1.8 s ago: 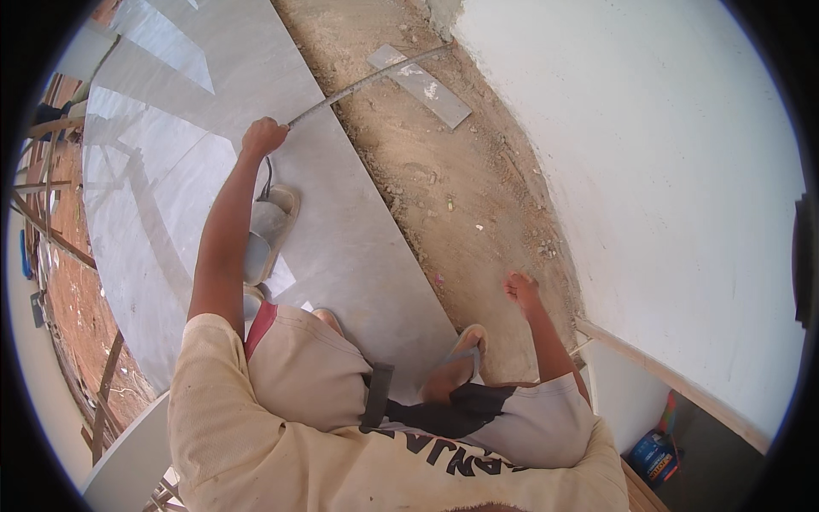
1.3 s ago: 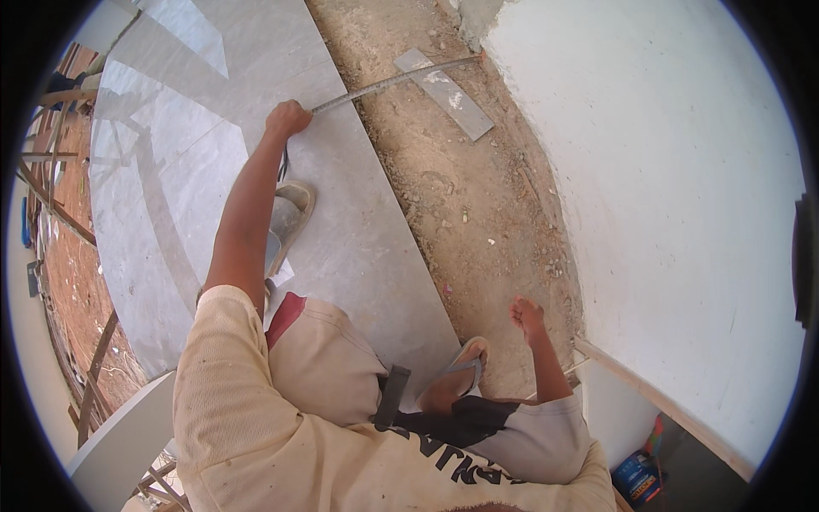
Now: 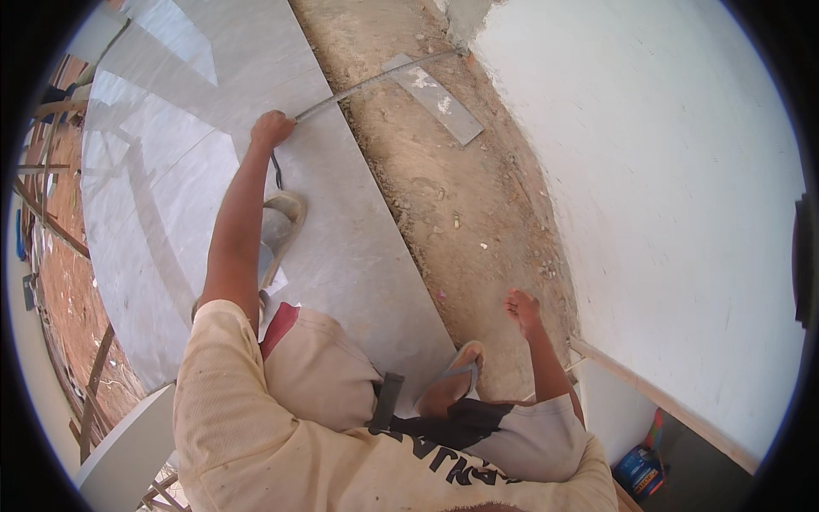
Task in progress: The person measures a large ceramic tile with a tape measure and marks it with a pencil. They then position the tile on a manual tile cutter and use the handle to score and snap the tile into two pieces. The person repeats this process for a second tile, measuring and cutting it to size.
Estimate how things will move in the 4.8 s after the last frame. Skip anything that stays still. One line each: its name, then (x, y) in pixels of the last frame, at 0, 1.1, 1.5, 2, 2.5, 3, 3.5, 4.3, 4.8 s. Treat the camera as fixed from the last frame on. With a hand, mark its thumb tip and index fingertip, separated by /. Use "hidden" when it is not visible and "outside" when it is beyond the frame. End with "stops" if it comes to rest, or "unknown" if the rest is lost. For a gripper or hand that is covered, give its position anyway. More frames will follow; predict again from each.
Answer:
right hand: (515, 290)/(510, 293) (434, 85)/(435, 92) (436, 69)/(435, 75) (441, 74)/(443, 77) (441, 65)/(441, 68) stops

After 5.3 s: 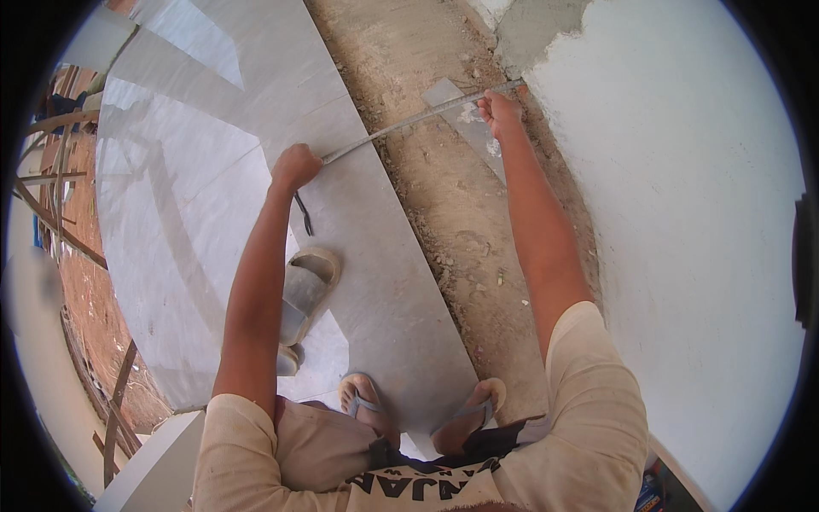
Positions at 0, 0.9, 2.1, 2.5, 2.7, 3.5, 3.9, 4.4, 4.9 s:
tape measure with silver blade: (399, 124) outside outside hidden hidden (723, 485) hidden (736, 465) (747, 449)
left hand: (316, 161)/(310, 160) outside outside outside/(700, 510) unknown
right hand: (485, 93)/(485, 96) outside unknown

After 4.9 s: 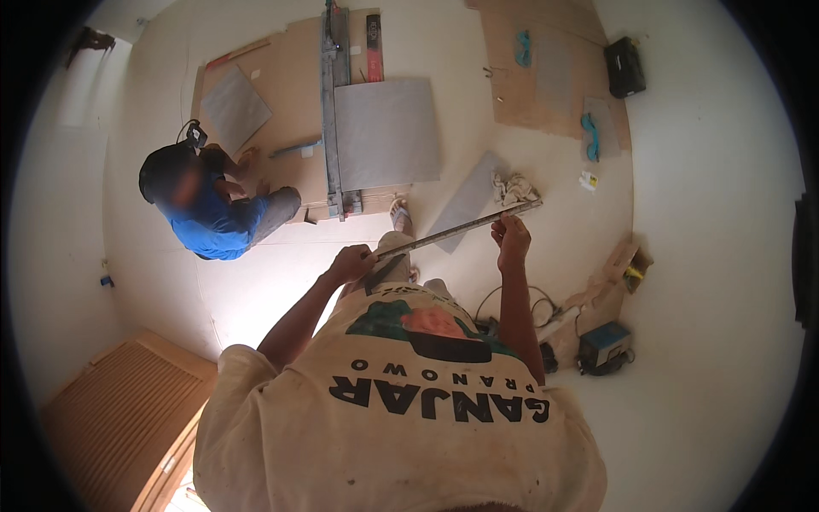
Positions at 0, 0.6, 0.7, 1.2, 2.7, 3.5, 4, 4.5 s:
tape measure with silver blade: (445, 234) (442, 133) (437, 115) (434, 56) (437, 44) (389, 87) (375, 88) (376, 88)
thin dark pencil: hidden hidden hidden hidden hidden (360, 55) (362, 78) (358, 72)
left hand: (375, 255)/(370, 256) (384, 173)/(380, 180) (387, 162)/(384, 170) (434, 102)/(433, 114) (499, 42)/(507, 44) (429, 86)/(436, 87) (408, 88)/(414, 89) (410, 85)/(415, 87)
right hand: (505, 211)/(503, 217) (500, 105)/(498, 109) (499, 90)/(497, 94) (502, 16)/(503, 19) outside (363, 53)/(359, 56) (362, 73)/(358, 76) (359, 67)/(356, 69)

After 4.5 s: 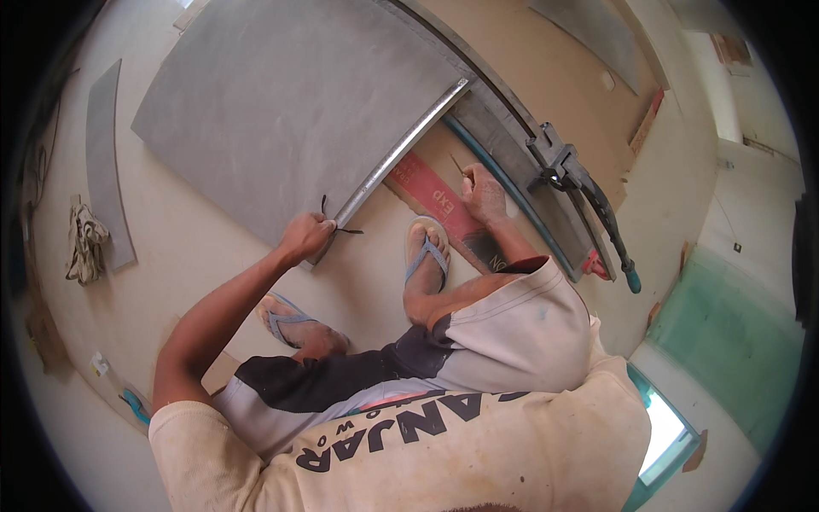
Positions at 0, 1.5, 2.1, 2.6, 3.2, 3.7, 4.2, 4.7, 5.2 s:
tape measure with silver blade: (392, 160) (357, 214) (356, 220) stops
thin dark pencil: (461, 169) (345, 184) (348, 190) (349, 191) stops
left hand: (333, 223)/(325, 233) (315, 267)/(309, 279) (317, 267)/(309, 280) (317, 267)/(309, 281) (318, 268)/(311, 279) (319, 269)/(313, 282) stops
right hand: (469, 181)/(470, 172) (343, 195)/(345, 195) (350, 204)/(350, 198) stops

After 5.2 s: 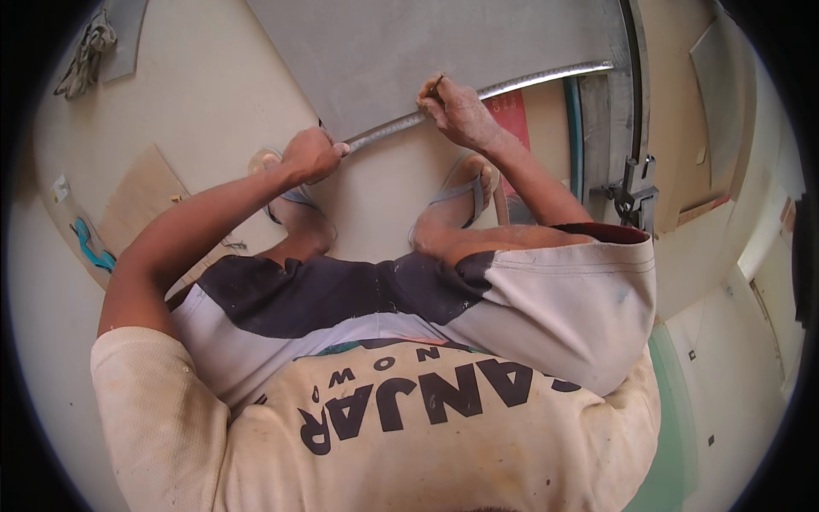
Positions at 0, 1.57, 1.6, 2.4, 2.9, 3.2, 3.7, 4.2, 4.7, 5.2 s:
tape measure with silver blade: (415, 119) (415, 119) (416, 119) (416, 119) (417, 120) (419, 120) (427, 137) (458, 111) outside hidden
thin dark pencil: (435, 87) (438, 84) (439, 85) (439, 84) (439, 86) (435, 85) (432, 86) (575, 49) (624, 66) (598, 40)
left hand: (346, 150)/(328, 164) (344, 147)/(327, 161) (344, 148)/(327, 162) (345, 147)/(328, 158) (346, 147)/(329, 158) (345, 148)/(328, 158) (352, 162)/(339, 171) (319, 126)/(303, 135) outside/(225, 2) outside
right hand: (424, 99)/(428, 95) (427, 96)/(430, 91) (426, 97)/(430, 92) (428, 97)/(431, 93) (429, 97)/(431, 93) (426, 99)/(428, 93) (423, 98)/(427, 93) (552, 48)/(550, 46) (602, 62)/(600, 60) (574, 38)/(577, 40)

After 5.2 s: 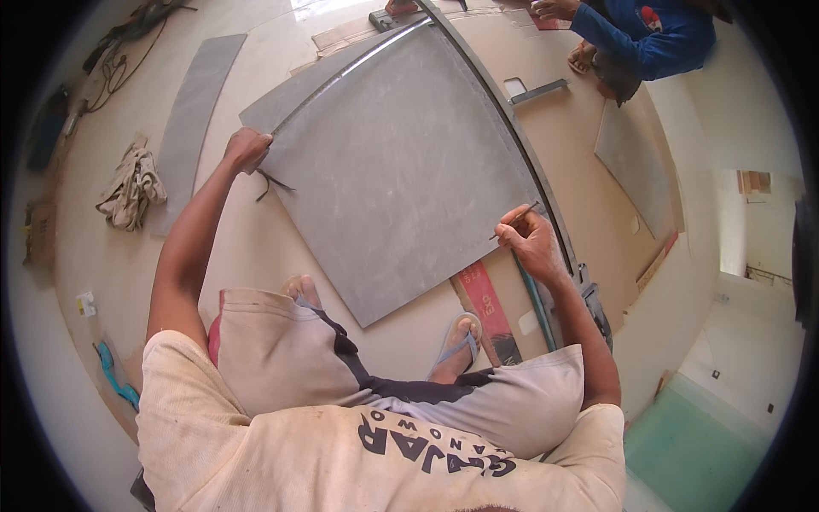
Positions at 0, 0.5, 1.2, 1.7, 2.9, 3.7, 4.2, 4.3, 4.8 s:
tape measure with silver blade: (335, 78) (325, 80) (313, 80) (310, 84) (302, 87) stops
thin dark pencil: (514, 220) (453, 138) (348, 77) (326, 57) (302, 62) stops
left hand: (269, 138)/(260, 149) (255, 133)/(245, 143) (247, 127)/(243, 134) (249, 128)/(245, 135) (246, 124)/(243, 130) stops
right hand: (500, 227)/(503, 225) (437, 148)/(446, 150) (336, 83)/(343, 85) (312, 66)/(318, 65) (295, 73)/(298, 70) (299, 77)/(302, 73) stops

